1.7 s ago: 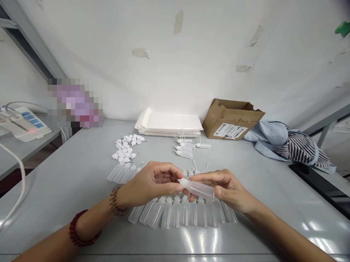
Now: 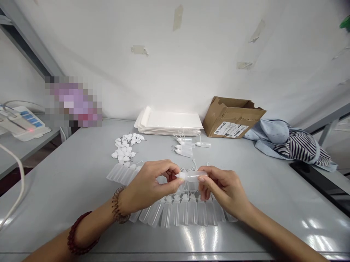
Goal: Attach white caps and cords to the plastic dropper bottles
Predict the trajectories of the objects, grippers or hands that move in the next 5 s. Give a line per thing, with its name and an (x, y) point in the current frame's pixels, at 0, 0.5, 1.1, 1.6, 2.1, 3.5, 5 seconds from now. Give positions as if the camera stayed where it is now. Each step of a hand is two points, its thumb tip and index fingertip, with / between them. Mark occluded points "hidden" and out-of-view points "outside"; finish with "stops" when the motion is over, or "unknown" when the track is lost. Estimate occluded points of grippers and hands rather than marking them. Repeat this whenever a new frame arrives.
clear dropper bottle with white cap: (191, 176) (194, 180) (193, 180) (193, 181) (192, 180) (195, 180) (204, 146)
left hand: (180, 180)/(179, 181) (182, 176)/(176, 186) (183, 182)/(187, 179) (186, 177)/(182, 187) (185, 179)/(182, 173) (184, 175)/(178, 189) (154, 146)/(152, 140)
right hand: (199, 177)/(196, 182) (198, 186)/(196, 179) (197, 171)/(204, 196) (197, 182)/(201, 194) (199, 180)/(200, 194) (201, 183)/(197, 182) (207, 148)/(206, 147)

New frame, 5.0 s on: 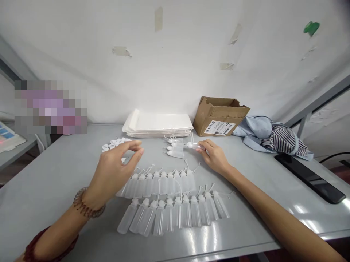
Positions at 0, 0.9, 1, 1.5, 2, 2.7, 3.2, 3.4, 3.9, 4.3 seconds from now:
clear dropper bottle with cord: (191, 180) (191, 180) (191, 180) (191, 180) (191, 179) (192, 176) (184, 196) (186, 197) (185, 182) (181, 174)
small white cap: hidden hidden hidden hidden (132, 149) (136, 148) (169, 176) (170, 181) (167, 177) (166, 171)
left hand: (143, 151)/(141, 144) (125, 146)/(127, 145) (126, 147)/(130, 144) (131, 150)/(133, 145) (132, 151)/(132, 149) (139, 149)/(136, 150) (169, 177)/(170, 178) (175, 186)/(175, 184) (172, 181)/(174, 180) (170, 171)/(169, 175)
right hand: (198, 148)/(197, 147) (201, 149)/(202, 145) (203, 149)/(204, 146) (195, 175)/(194, 167) (192, 192)/(184, 171) (193, 186)/(186, 166) (189, 217)/(174, 175) (198, 224)/(175, 179) (197, 190)/(179, 175) (197, 177)/(185, 168)

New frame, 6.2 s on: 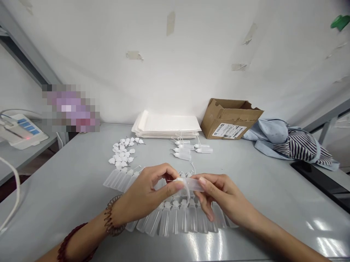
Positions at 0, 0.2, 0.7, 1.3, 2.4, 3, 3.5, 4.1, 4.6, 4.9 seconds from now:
clear dropper bottle with cord: (192, 185) (189, 186) (190, 186) (188, 186) (204, 159) (204, 155) stops
small white cap: (179, 182) (177, 179) (178, 184) (176, 184) (195, 159) (197, 154) stops
left hand: (183, 181)/(178, 188) (180, 172)/(171, 195) (182, 186)/(181, 192) (185, 186)/(178, 199) (156, 152)/(156, 148) (144, 145)/(146, 149) (140, 148)/(144, 142) (140, 150)/(144, 150) (138, 149)/(139, 139) (140, 150)/(142, 148)
right hand: (197, 178)/(197, 197) (199, 195)/(190, 179) (195, 177)/(203, 198) (192, 196)/(189, 180) (202, 160)/(204, 158) (205, 156)/(205, 155) (203, 167)/(200, 168) (191, 199)/(186, 176) (192, 196)/(187, 175) (192, 194)/(188, 176)

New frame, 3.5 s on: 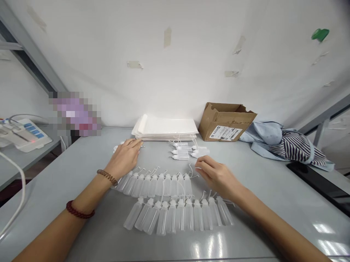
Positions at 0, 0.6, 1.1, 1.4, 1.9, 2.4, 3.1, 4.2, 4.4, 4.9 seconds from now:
clear dropper bottle with cord: (188, 185) (188, 185) (188, 185) (189, 184) (189, 187) (188, 187) (189, 182) (179, 188) (177, 189) (179, 184)
small white cap: hidden hidden hidden hidden hidden hidden (138, 152) (174, 168) stops
left hand: (139, 151)/(144, 145) (140, 153)/(143, 152) (137, 151)/(139, 142) (139, 152)/(142, 151) (141, 152)/(142, 152) (141, 152)/(142, 153) (142, 152)/(139, 150) (174, 166)/(173, 165) (176, 169)/(175, 170) (175, 169)/(178, 165)
right hand: (200, 168)/(197, 170) (188, 199)/(183, 177) (189, 197)/(184, 176) (189, 194)/(185, 177) (191, 199)/(186, 183) (191, 200)/(185, 180) (192, 192)/(186, 175) (186, 203)/(179, 178) (185, 204)/(178, 181) (190, 194)/(181, 187)

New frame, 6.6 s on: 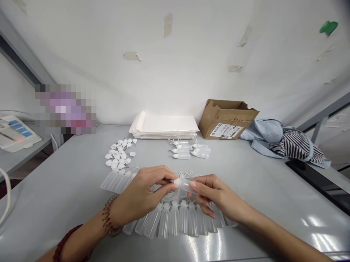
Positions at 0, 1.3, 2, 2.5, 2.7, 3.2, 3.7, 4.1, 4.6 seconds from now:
clear dropper bottle with cord: (188, 186) (193, 183) (191, 190) (194, 186) (193, 185) (202, 155) (204, 157) stops
small white cap: (177, 181) (179, 178) (179, 187) (182, 186) (182, 184) (194, 153) (196, 156) stops
left hand: (180, 186)/(182, 186) (174, 174)/(174, 172) (183, 183)/(175, 203) (181, 191)/(184, 189) (178, 188)/(184, 184) (154, 156)/(156, 156) (135, 144)/(135, 147) (133, 151)/(133, 149) (131, 153)/(132, 154)
right hand: (190, 183)/(195, 200) (192, 187)/(190, 190) (192, 195)/(192, 185) (192, 185)/(189, 194) (190, 187)/(187, 192) (203, 160)/(202, 156) (204, 160)/(203, 155) (206, 159)/(206, 153) (220, 192)/(216, 184)

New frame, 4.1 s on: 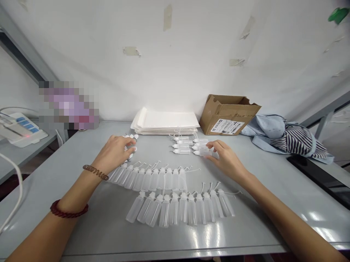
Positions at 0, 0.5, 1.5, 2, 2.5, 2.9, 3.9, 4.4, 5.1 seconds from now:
clear dropper bottle with cord: (227, 204) (227, 204) (226, 192) (193, 183) (186, 186) (186, 185) (189, 182) (190, 181) (191, 179)
small white cap: hidden hidden (134, 148) (171, 163) (179, 168) (180, 168) (179, 170) stops
left hand: (135, 146)/(135, 145) (133, 149)/(134, 150) (137, 148)/(136, 150) (175, 164)/(174, 163) (183, 172)/(182, 165) (180, 167)/(180, 165) (178, 168)/(179, 167) (180, 175)/(180, 172) (178, 166)/(176, 175)
right hand: (206, 154)/(206, 148) (218, 185)/(215, 178) (234, 204)/(217, 184) (197, 194)/(188, 168) (192, 199)/(182, 167) (193, 200)/(181, 170) (199, 196)/(189, 195) (198, 185)/(197, 186) (194, 189)/(195, 178)

